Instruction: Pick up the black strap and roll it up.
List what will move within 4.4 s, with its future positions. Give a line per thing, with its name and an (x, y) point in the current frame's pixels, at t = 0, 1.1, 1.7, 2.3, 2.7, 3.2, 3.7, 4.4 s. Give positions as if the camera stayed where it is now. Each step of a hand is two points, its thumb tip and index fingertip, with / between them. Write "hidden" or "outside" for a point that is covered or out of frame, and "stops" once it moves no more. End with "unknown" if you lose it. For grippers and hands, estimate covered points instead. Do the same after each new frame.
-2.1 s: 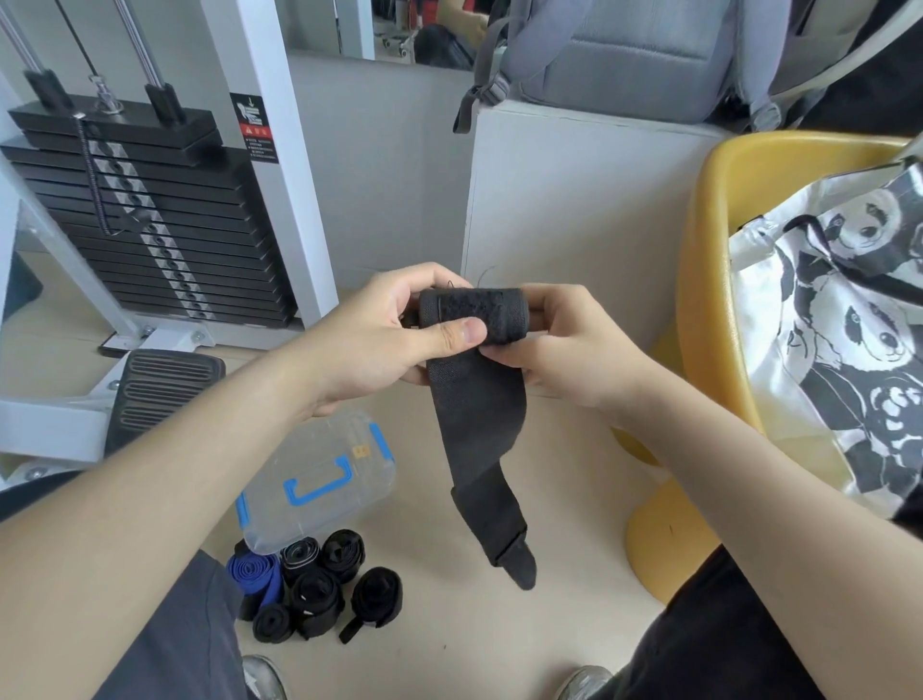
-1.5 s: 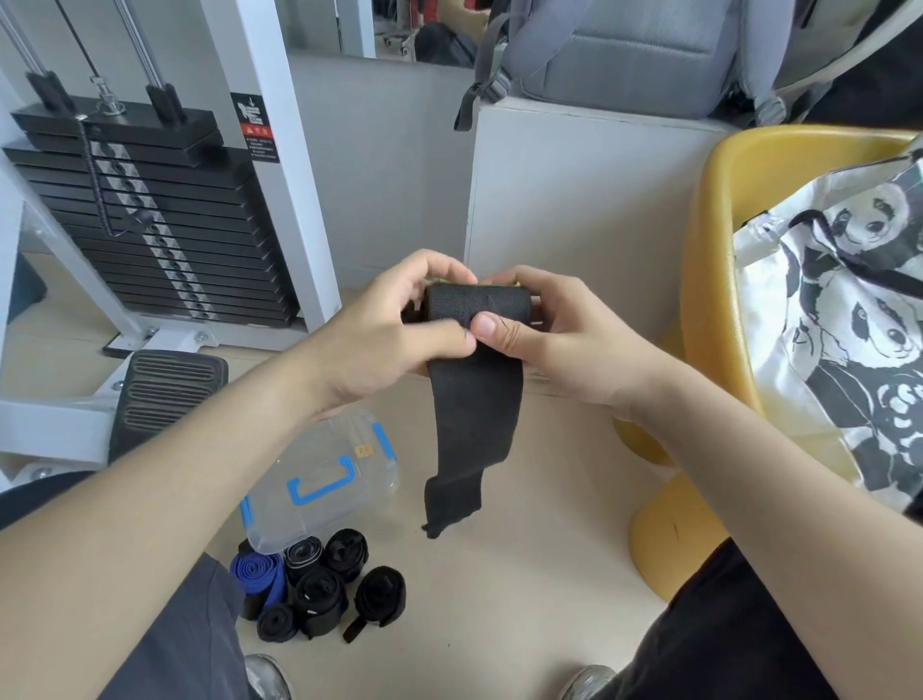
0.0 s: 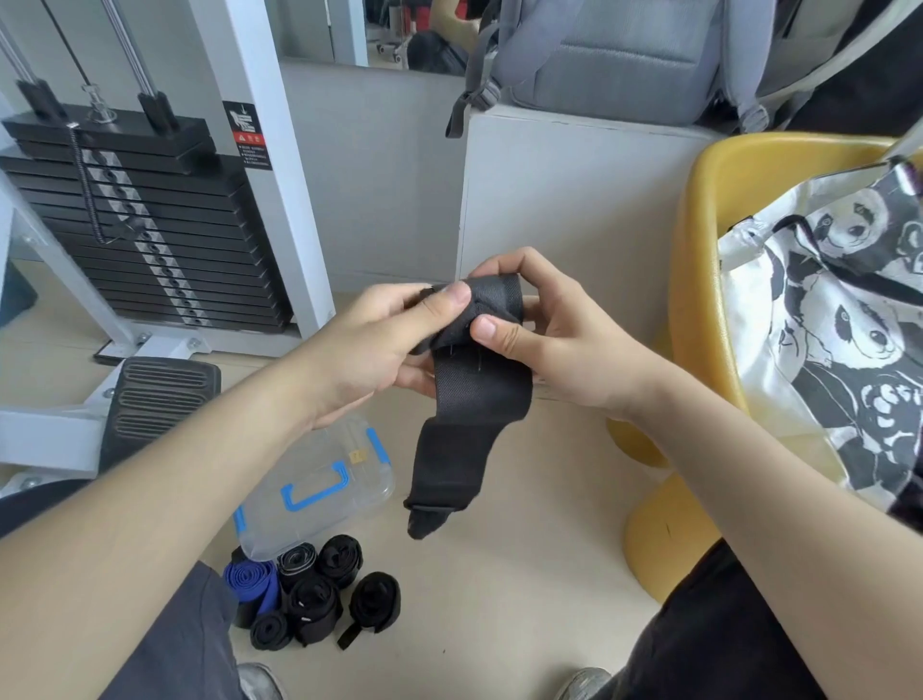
black strap with yellow lettering: (476, 332) (462, 325) (453, 333) (451, 315) (452, 342) (448, 397) (446, 404) (444, 326)
left hand: (462, 293)/(479, 317) (470, 314)/(462, 290) (458, 328)/(453, 291) (447, 294)/(449, 286) (475, 340)/(479, 289) (447, 462)/(475, 377) (413, 450)/(472, 378) (447, 332)/(442, 285)
right hand: (482, 326)/(485, 293) (482, 270)/(470, 301) (472, 283)/(460, 287) (469, 346)/(471, 288) (485, 325)/(463, 313) (460, 382)/(479, 330) (432, 369)/(469, 404) (462, 342)/(483, 310)

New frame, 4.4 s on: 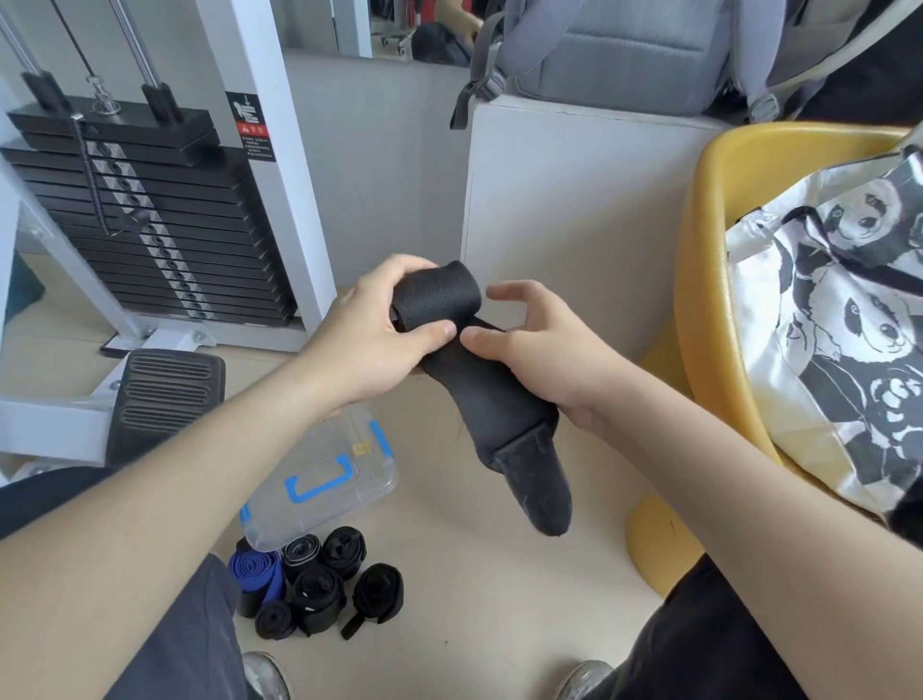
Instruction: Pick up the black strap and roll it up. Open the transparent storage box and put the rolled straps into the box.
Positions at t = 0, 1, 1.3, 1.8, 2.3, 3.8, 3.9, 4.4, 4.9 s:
black strap with yellow lettering: (447, 318) (475, 326) (469, 285) (473, 289) (462, 295) (444, 352) (437, 358) (415, 508) (391, 544)
left hand: (450, 323)/(445, 276) (450, 237)/(499, 325) (484, 304)/(476, 320) (493, 326)/(463, 272) (476, 317)/(469, 306) (469, 415)/(455, 372) (460, 422)/(442, 378) (406, 547)/(423, 448) (278, 550)/(259, 543)
right hand: (465, 333)/(486, 302) (494, 297)/(505, 313) (474, 293)/(463, 288) (498, 276)/(491, 288) (475, 262)/(464, 281) (429, 342)/(448, 333) (419, 349)/(439, 335) (417, 538)/(421, 467) (404, 559)/(395, 505)

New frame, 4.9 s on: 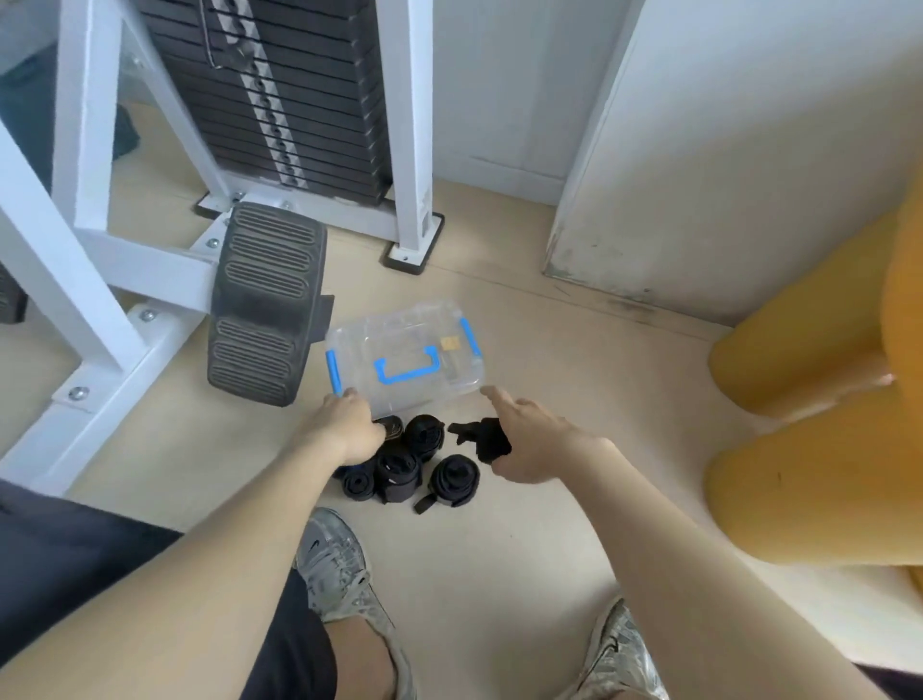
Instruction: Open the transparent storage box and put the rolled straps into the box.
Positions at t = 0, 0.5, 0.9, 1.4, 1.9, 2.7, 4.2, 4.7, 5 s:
black strap with yellow lettering: (487, 439) (499, 472) stops
transparent storage box: (404, 367) (430, 336) (520, 323) (621, 614) (538, 658) (531, 659) (535, 638) (521, 606) (511, 590)
transparent lid with blue handle: (404, 358) (421, 345) (506, 325) (590, 541) (516, 596) (512, 591) (607, 517) (601, 533) (601, 533)
left hand: (372, 424)/(353, 414) (379, 380)/(369, 398) (440, 332)/(422, 336) (511, 477)/(472, 512) (426, 556)/(408, 556) (390, 542)/(410, 542) (428, 510)/(430, 496) (431, 497)/(429, 514) (439, 498)/(434, 505)
right hand: (497, 455)/(489, 404) (513, 496)/(517, 471) (551, 430)/(552, 419) (642, 496)/(653, 535) (592, 556)/(593, 546) (486, 642)/(487, 576) (578, 529)/(579, 491) (543, 481)/(539, 467) (514, 487)/(517, 486)

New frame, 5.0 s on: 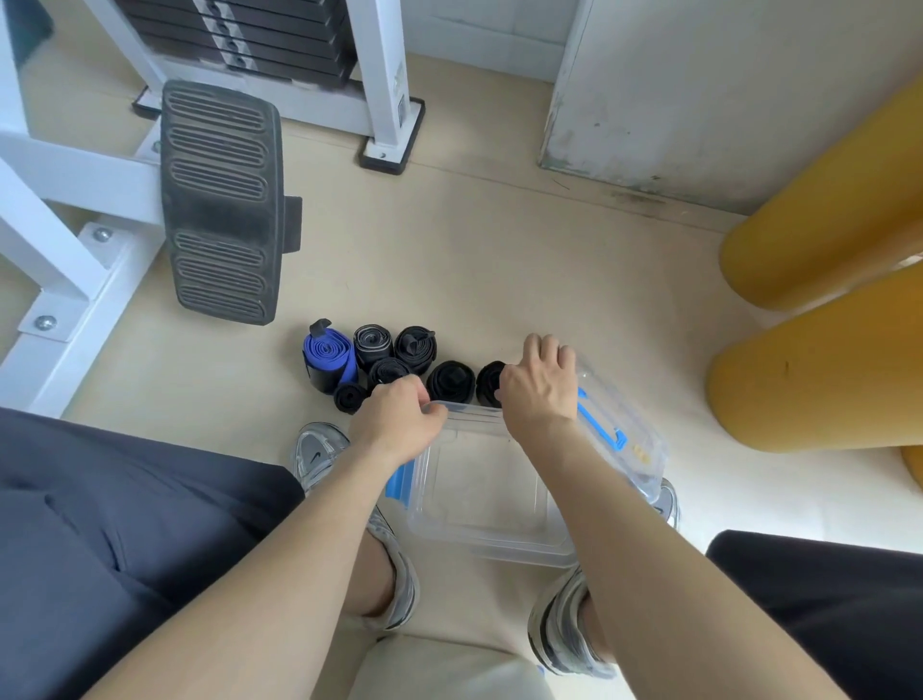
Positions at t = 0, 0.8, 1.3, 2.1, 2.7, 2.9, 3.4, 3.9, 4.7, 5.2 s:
black strap with yellow lettering: (493, 384) (484, 383) (485, 372) (464, 463) (449, 444) stops
rolled black strap with loop: (450, 382) (450, 382) (450, 382) (450, 382) (450, 382) (447, 383) (460, 341) (513, 489) (456, 494) (456, 494)
left hand: (432, 405)/(428, 412) (430, 409)/(432, 395) (423, 412)/(431, 404) (399, 450)/(410, 434) (399, 448)/(411, 433) (404, 447)/(415, 431) (392, 446)/(420, 428) (408, 435)/(415, 432) (389, 415)/(395, 377) (409, 389)/(374, 368)
right hand: (510, 392)/(513, 390) (482, 395)/(494, 369) (500, 378)/(497, 357) (460, 469)/(483, 461) (454, 408)/(460, 426) (460, 374)/(468, 367) (479, 333)/(476, 337) (530, 471)/(530, 471) (482, 431)/(480, 451) (494, 438)/(493, 453)

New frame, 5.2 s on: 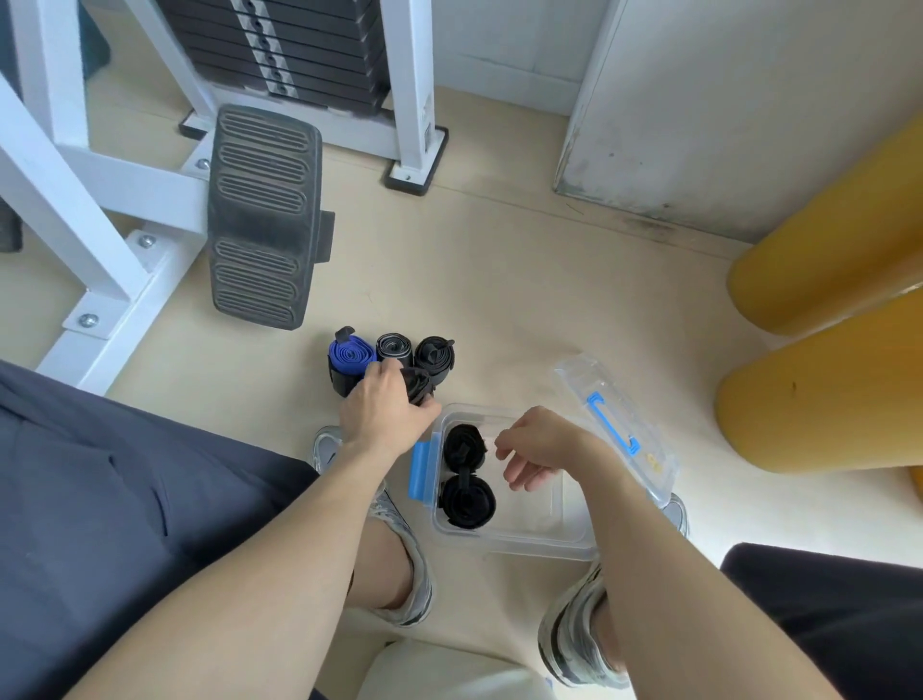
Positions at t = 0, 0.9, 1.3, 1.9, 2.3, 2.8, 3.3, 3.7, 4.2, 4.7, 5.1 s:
rolled black strap: (412, 385) (515, 456) (509, 454) stops
small rolled black strap: (371, 402) (371, 402) (371, 402) (374, 403) (376, 403) (395, 403) (530, 427) (514, 502) (500, 485) stops
rolled black strap with gray stripes: (394, 349) (394, 349) (394, 349) (394, 349) (394, 349) (394, 349) (394, 349) (394, 349) (394, 349) (398, 354) (401, 376)
left hand: (428, 394)/(395, 373) (459, 493)/(442, 400) (453, 488)/(442, 394) (388, 416)/(399, 389) (360, 440)/(370, 410) (380, 390)/(396, 394) (472, 419)/(458, 402) (474, 498)/(423, 410) (464, 493)/(430, 430) (401, 394)/(403, 346) (385, 398)/(392, 374)
right hand: (509, 445)/(507, 460) (503, 469)/(529, 447) (508, 463)/(529, 464) (521, 445)/(526, 476) (538, 429)/(530, 450) (518, 420)/(511, 429) (505, 426)/(542, 451) (525, 509)/(536, 504) (523, 505)/(524, 495) (528, 417)/(522, 432) (531, 401)/(513, 400)

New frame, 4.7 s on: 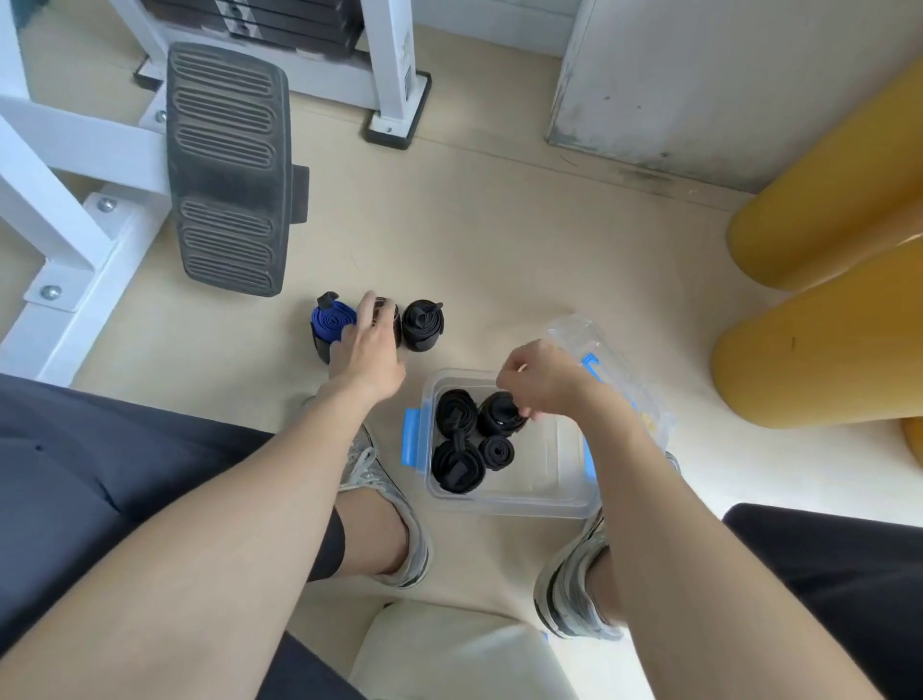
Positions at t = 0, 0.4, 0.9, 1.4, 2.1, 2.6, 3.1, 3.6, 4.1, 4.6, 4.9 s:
rolled black strap with gray stripes: (385, 320) (390, 343) (451, 337) (543, 454) (516, 476) (502, 476) stops
rolled black strap: (421, 325) (421, 325) (421, 325) (421, 325) (421, 325) (421, 325) (421, 325) (432, 326) (471, 344) (520, 368) (564, 459)
left hand: (389, 362)/(389, 311) (373, 366)/(379, 341) (473, 339)/(436, 324) (525, 479)/(502, 421) (475, 518)/(494, 447) (475, 519)/(492, 441) (486, 461)/(470, 410) (422, 351)/(437, 312) (400, 347)/(407, 330) (524, 339)/(517, 343) (504, 426)/(499, 404)
right hand: (521, 381)/(515, 397) (523, 364)/(505, 364) (467, 322)/(465, 356) (530, 457)/(522, 451) (539, 486)/(533, 469) (506, 486)/(518, 484) (511, 468)/(532, 457) (502, 402)/(504, 413) (504, 404)/(502, 411) (484, 399)/(514, 376) (542, 462)/(568, 430)

